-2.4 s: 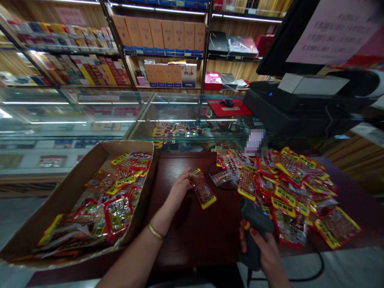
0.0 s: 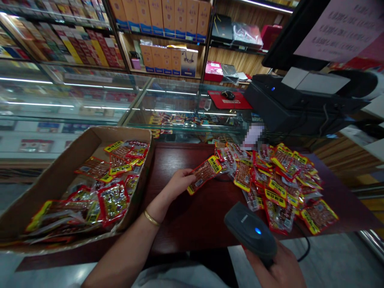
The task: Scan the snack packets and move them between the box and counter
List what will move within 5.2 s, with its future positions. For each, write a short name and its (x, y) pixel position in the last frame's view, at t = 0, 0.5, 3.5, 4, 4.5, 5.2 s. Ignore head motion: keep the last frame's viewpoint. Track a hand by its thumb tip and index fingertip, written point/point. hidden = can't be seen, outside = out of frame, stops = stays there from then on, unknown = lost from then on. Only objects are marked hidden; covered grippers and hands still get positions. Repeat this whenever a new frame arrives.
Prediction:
dark gray barcode scanner: (250, 230) (246, 225) hidden (245, 210) (240, 220) (241, 203)
clear dark red snack packet: hidden hidden (68, 169) (135, 176) (204, 183) (218, 163)
left hand: (197, 180)/(201, 180) (197, 177)/(201, 176) (66, 161)/(79, 159) unknown
right hand: (245, 246)/(242, 236) (241, 236)/(238, 235) unknown

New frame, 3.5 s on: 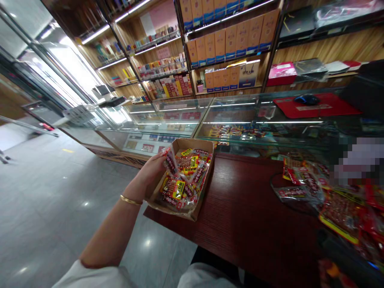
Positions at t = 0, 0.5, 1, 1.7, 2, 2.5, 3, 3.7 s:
dark gray barcode scanner: hidden (345, 261) (333, 267) (336, 243) (337, 264) (329, 273) (337, 280) (325, 266)
clear dark red snack packet: (170, 162) (207, 174) (274, 197) (292, 181) (275, 183) (277, 187) (278, 192) (285, 197)

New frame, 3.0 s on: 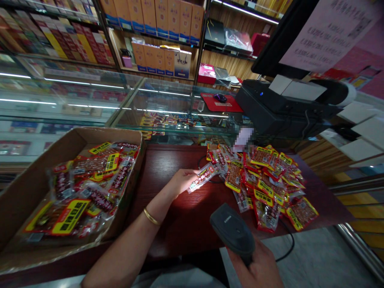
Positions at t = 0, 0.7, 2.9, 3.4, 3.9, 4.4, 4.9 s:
dark gray barcode scanner: (233, 230) (228, 224) hidden (237, 209) (236, 209) (232, 217) (229, 217)
clear dark red snack packet: (99, 198) (99, 198) (91, 210) (173, 173) (200, 174) (195, 173) (194, 173)
left hand: (203, 177)/(207, 176) (204, 182)/(210, 179) (82, 206)/(86, 195) (155, 171)/(160, 161) (191, 172)/(192, 170) stops

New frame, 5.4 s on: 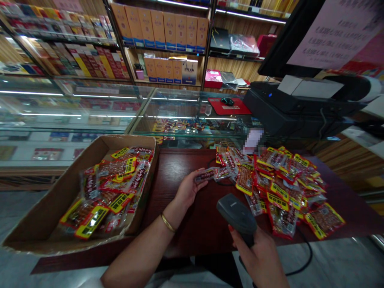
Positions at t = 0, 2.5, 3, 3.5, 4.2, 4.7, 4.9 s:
dark gray barcode scanner: (237, 216) (250, 214) (251, 214) (232, 220) (248, 234) (245, 232) (242, 231)
clear dark red snack packet: (91, 184) hidden (211, 172) (208, 183) stops
right hand: (234, 229)/(232, 229) (247, 221)/(237, 221) (246, 220)/(237, 220) (232, 235)/(229, 227) (247, 253)/(244, 247) (247, 250)/(242, 244) (245, 248)/(241, 242)

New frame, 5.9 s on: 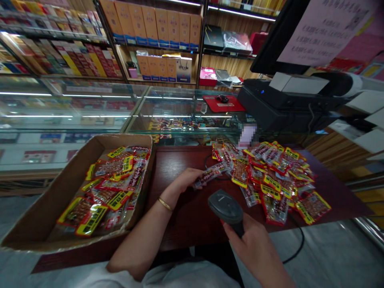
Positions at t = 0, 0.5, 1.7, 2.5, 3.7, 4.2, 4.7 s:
dark gray barcode scanner: (226, 209) (240, 210) (229, 214) (230, 217) (234, 230) (239, 235) (240, 239)
clear dark red snack packet: (205, 178) (210, 169) hidden hidden hidden hidden hidden
yellow-ended red snack packet: (73, 212) (73, 212) (73, 212) (150, 199) (187, 208) (190, 206) (193, 199)
left hand: (207, 175)/(209, 176) (210, 172)/(207, 167) (103, 182)/(106, 173) (142, 190)/(141, 189) (187, 209)/(195, 193) (187, 211)/(191, 186) (189, 205)/(193, 183)
right hand: (228, 221)/(225, 218) (240, 220)/(236, 217) (224, 230)/(226, 234) (224, 234)/(223, 233) (233, 244)/(230, 243) (238, 255)/(234, 251) (241, 257)/(241, 264)

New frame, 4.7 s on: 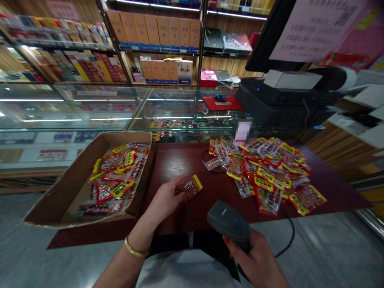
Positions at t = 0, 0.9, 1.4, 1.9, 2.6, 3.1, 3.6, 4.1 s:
dark gray barcode scanner: (229, 222) (309, 244) (300, 241) (228, 206) (227, 206) (224, 212) (221, 224) (228, 226)
yellow-ended red snack packet: (188, 189) (316, 172) hidden hidden hidden hidden hidden hidden
yellow-ended red snack packet: hidden hidden hidden hidden hidden (174, 172) (178, 181) (180, 182)
left hand: (184, 194)/(189, 174) (309, 179)/(318, 177) (309, 172)/(313, 168) (106, 183)/(108, 178) unknown
right hand: (228, 237)/(229, 244) (301, 250)/(286, 251) (292, 247)/(278, 249) (221, 221)/(221, 219) (221, 222)/(220, 217) (220, 225)/(219, 220) (220, 238)/(217, 228) (227, 240)/(222, 231)

